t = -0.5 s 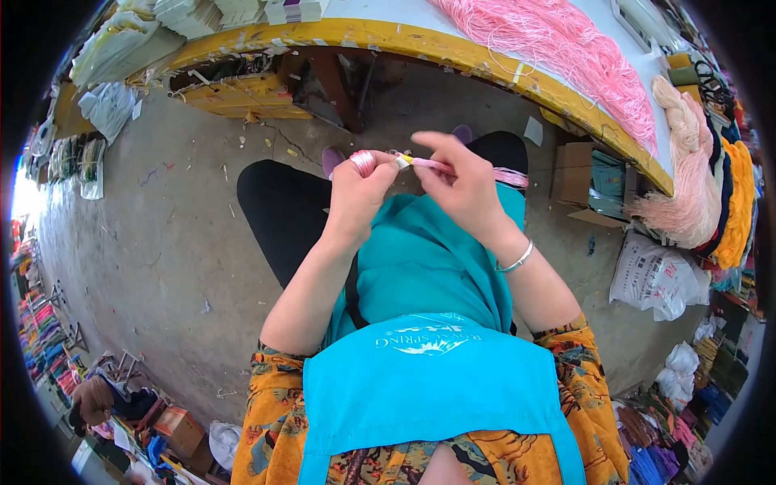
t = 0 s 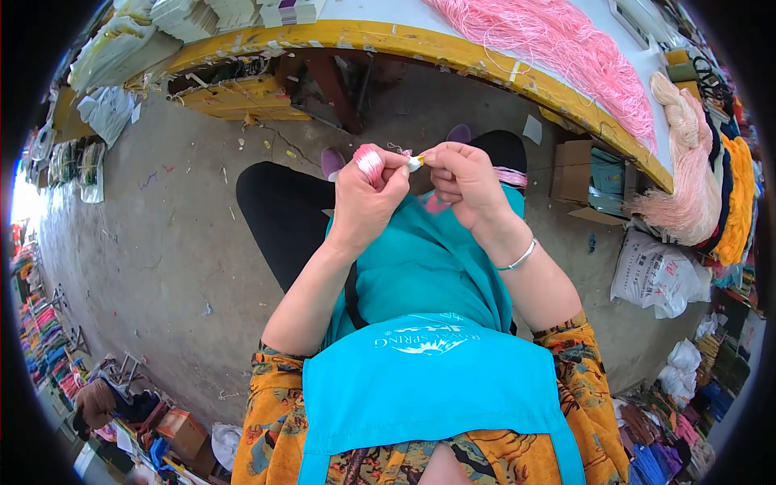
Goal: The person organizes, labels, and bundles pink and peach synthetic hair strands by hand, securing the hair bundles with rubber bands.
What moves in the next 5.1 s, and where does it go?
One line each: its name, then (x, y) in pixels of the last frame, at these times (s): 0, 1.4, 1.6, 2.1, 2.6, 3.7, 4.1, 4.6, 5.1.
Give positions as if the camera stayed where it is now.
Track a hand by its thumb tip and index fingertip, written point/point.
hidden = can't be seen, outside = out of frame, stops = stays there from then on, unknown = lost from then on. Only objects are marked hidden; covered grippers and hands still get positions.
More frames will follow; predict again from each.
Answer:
thick pink hair bundle: (369, 161) (360, 164) (363, 163) (366, 157) (360, 157) (352, 163) (346, 158) (295, 141) (262, 74)
thin pink hair strand: (434, 201) (446, 170) (445, 169) (445, 171) (431, 161) (406, 150) (401, 144) (442, 132) (444, 137)
small white and yellow label: (415, 162) (401, 145) (403, 145) (403, 150) (396, 148) (389, 149) (375, 140) (324, 117) hidden
left hand: (404, 170)/(406, 169) (408, 160)/(406, 158) (405, 162)/(404, 160) (405, 162)/(406, 172) (398, 157)/(397, 167) (391, 158)/(385, 169) (379, 150)/(370, 161) (320, 123)/(320, 128) (277, 63)/(278, 65)
right hand: (431, 154)/(426, 158) (424, 159)/(421, 158) (423, 161)/(422, 156) (421, 163)/(423, 164) (416, 156)/(416, 147) (418, 146)/(415, 157) (412, 140)/(410, 153) (470, 127)/(468, 137) (474, 135)/(465, 143)

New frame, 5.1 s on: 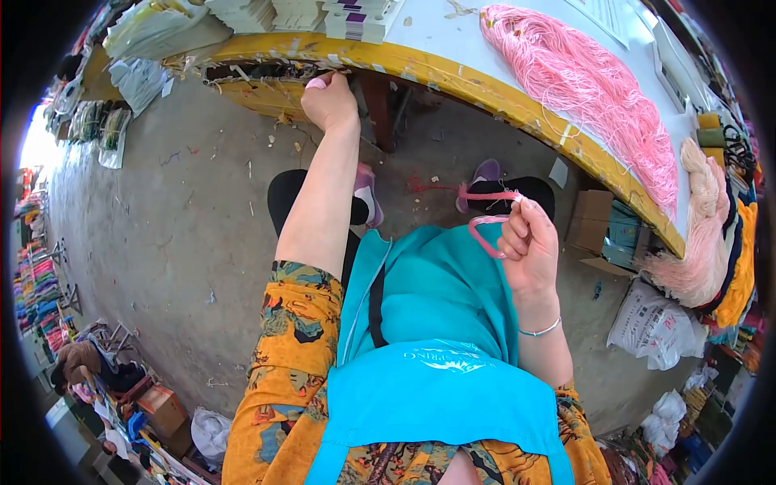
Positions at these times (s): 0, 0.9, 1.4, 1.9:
thick pink hair bundle: (316, 84) hidden hidden (452, 165)

